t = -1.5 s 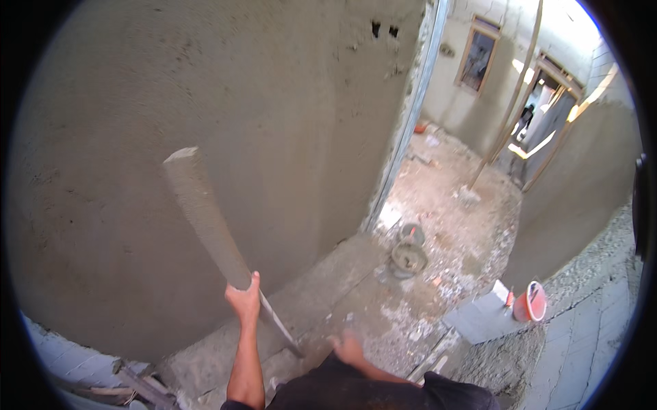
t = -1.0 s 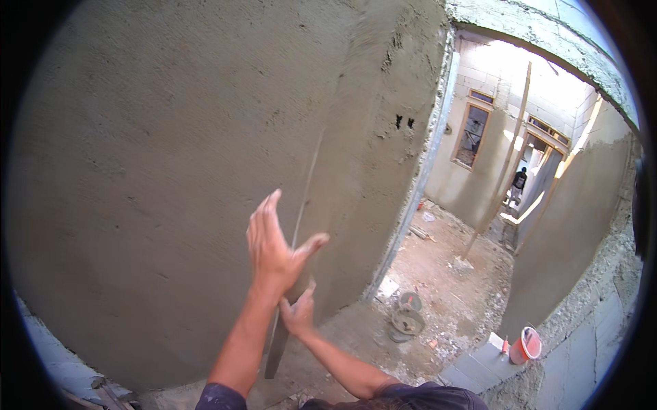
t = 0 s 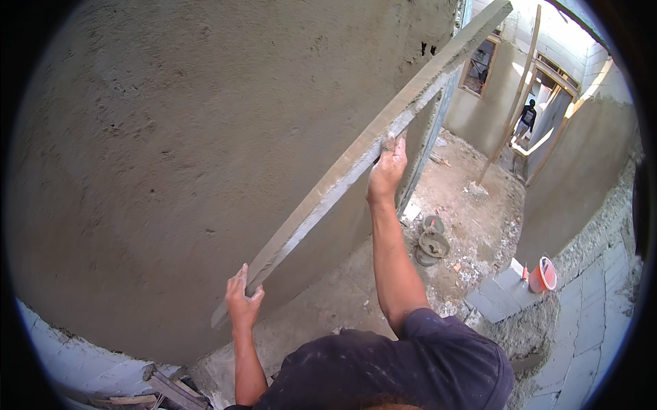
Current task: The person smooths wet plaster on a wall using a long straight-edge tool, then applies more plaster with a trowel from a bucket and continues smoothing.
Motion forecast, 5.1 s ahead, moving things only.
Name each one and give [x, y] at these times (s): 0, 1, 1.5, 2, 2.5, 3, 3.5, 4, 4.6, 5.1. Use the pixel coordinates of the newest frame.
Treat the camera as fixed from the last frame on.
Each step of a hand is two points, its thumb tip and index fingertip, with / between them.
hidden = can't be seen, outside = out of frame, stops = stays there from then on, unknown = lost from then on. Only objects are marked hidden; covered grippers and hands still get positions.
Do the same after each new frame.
long metal straight-edge: [361, 156] [269, 116] [294, 81] [325, 84] [252, 157] [281, 95] [319, 73] [338, 40] [363, 26] [364, 44]
left hand: [259, 289]/[244, 266] [193, 277]/[174, 263] [198, 243]/[184, 226] [181, 242]/[170, 227] unknown
right hand: [393, 141]/[403, 132] [277, 89]/[314, 75] [326, 37]/[359, 29] [365, 49]/[399, 50] [321, 214]/[341, 201] [257, 220]/[281, 192] [298, 90]/[324, 77] outside outside [380, 10]/outside

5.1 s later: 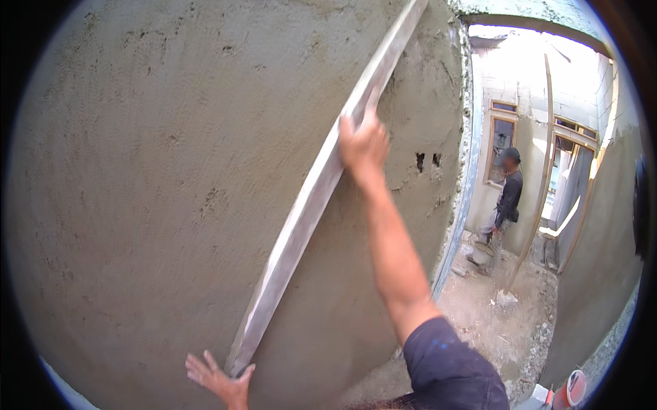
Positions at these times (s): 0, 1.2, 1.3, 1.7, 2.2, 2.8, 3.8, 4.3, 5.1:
long metal straight-edge: [321, 179] [305, 144] [315, 122] [316, 157] [323, 181] [304, 139] [321, 219] [314, 209] [271, 114]
left hand: [248, 365]/[201, 354] [205, 326]/[190, 301] [205, 302]/[190, 271] [206, 323]/[191, 293] [205, 337]/[194, 310] [208, 309]/[194, 278] [183, 359]/[172, 340] [187, 359]/[176, 340] [175, 309]/[160, 277]
right hand: [346, 118]/[383, 94] [363, 71]/[393, 65] [380, 45]/[403, 47] [379, 79]/[406, 75] [386, 102]/[415, 97] [378, 45]/[395, 50] [365, 163]/[398, 151] [356, 140]/[386, 132] [354, 25]/[375, 31]

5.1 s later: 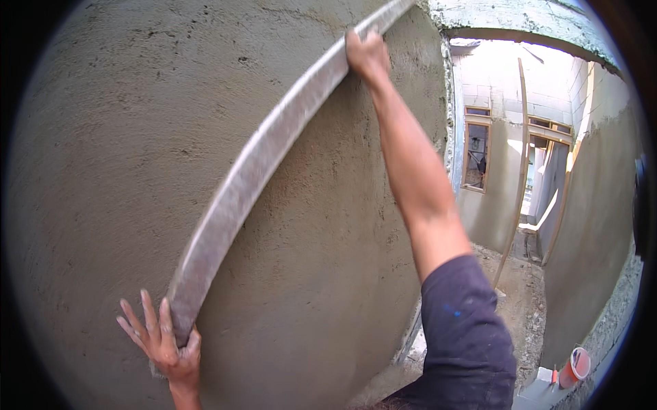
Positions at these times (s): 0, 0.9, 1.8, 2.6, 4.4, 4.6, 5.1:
long metal straight-edge: [282, 125] [315, 279] [296, 264] [293, 245] [279, 218] [305, 273] [284, 243]
left hand: [182, 334]/[165, 302] [174, 401]/[167, 384] [141, 386]/[133, 364] [142, 378]/[134, 356] [83, 349]/[74, 323] [107, 375]/[100, 353] [86, 359]/[76, 336]
right hand: [354, 39]/[371, 45] [357, 230]/[385, 221] [350, 205]/[377, 199] [382, 156]/[404, 153] [359, 164]/[378, 169] [356, 228]/[384, 225] [347, 194]/[369, 192]

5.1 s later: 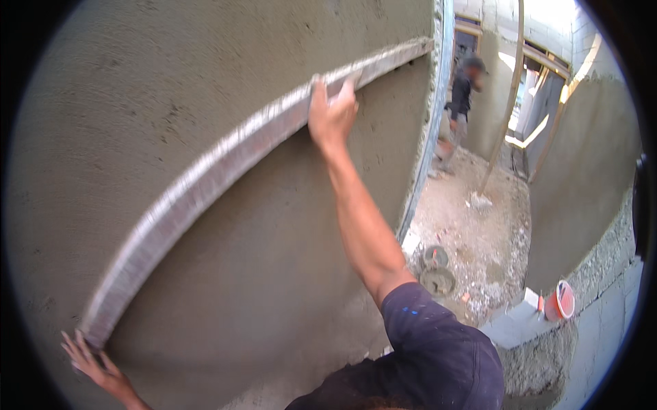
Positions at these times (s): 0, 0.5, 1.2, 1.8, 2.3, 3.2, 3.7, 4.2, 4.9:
long metal straight-edge: [246, 146] [195, 52] [266, 166] [288, 235] [233, 163] [275, 376] [274, 376] [279, 380] [270, 371]
right hand: [317, 81]/[345, 80] outside [330, 98]/[351, 95] [325, 199]/[346, 188] [329, 85]/[343, 91] [319, 342]/[323, 338] [378, 333]/[379, 331] [434, 293]/[438, 294] [419, 303]/[421, 307]

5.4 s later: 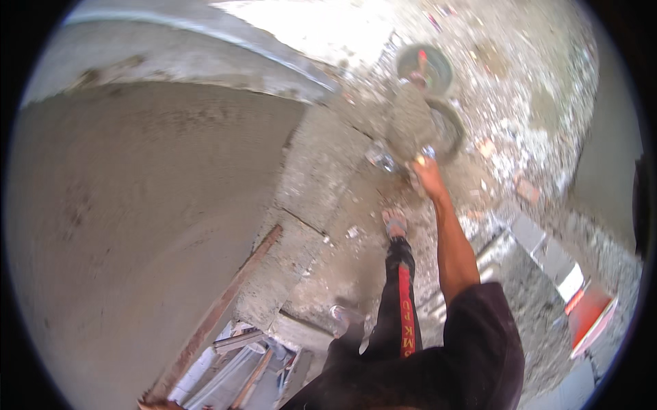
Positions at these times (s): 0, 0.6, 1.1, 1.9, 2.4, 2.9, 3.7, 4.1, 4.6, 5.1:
long metal straight-edge: [210, 320] [161, 355] [151, 355] [147, 354] [143, 348] [146, 344] [154, 349] [151, 352] [145, 352] [147, 348]
trowel with wooden handle: [414, 133] hidden [269, 242] [94, 109] hidden hidden hidden hidden hidden hidden
left hand: [139, 400]/[137, 394] [140, 358]/[141, 356] [136, 350]/[137, 348] [131, 351]/[134, 349] [127, 347]/[127, 345] [128, 343]/[129, 341] [138, 348]/[140, 346] [134, 350]/[136, 348] [129, 348]/[130, 346] [130, 343]/[133, 341]

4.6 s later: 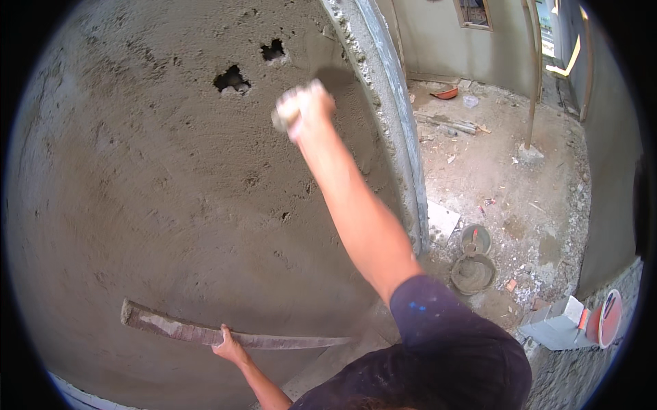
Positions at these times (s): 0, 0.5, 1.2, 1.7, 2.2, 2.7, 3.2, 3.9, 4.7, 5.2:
long metal straight-edge: [234, 339] [234, 341] [272, 351] [258, 343] [251, 316] [254, 286] [250, 291] [247, 298] [248, 295] [259, 292]
trowel with wooden handle: [320, 87] [356, 96] [484, 284] [474, 297] [473, 242] [504, 76] [396, 106] [366, 134] [310, 75] [331, 207]
left hand: [222, 325]/[220, 326] [220, 325]/[220, 327] [181, 319]/[178, 322] [177, 290]/[172, 298] [222, 294]/[226, 302] [259, 274]/[246, 276] [255, 280]/[243, 282] [247, 283]/[239, 284] [252, 282]/[240, 283] [250, 273]/[242, 277]
right hand: [311, 83]/[305, 93] [365, 103]/[365, 119] [488, 291]/[491, 293] [474, 308]/[475, 314] [467, 260]/[465, 257] [455, 93]/[475, 80] [407, 130]/[407, 138] [373, 155]/[378, 159] [303, 78]/[294, 87] [339, 238]/[346, 234]

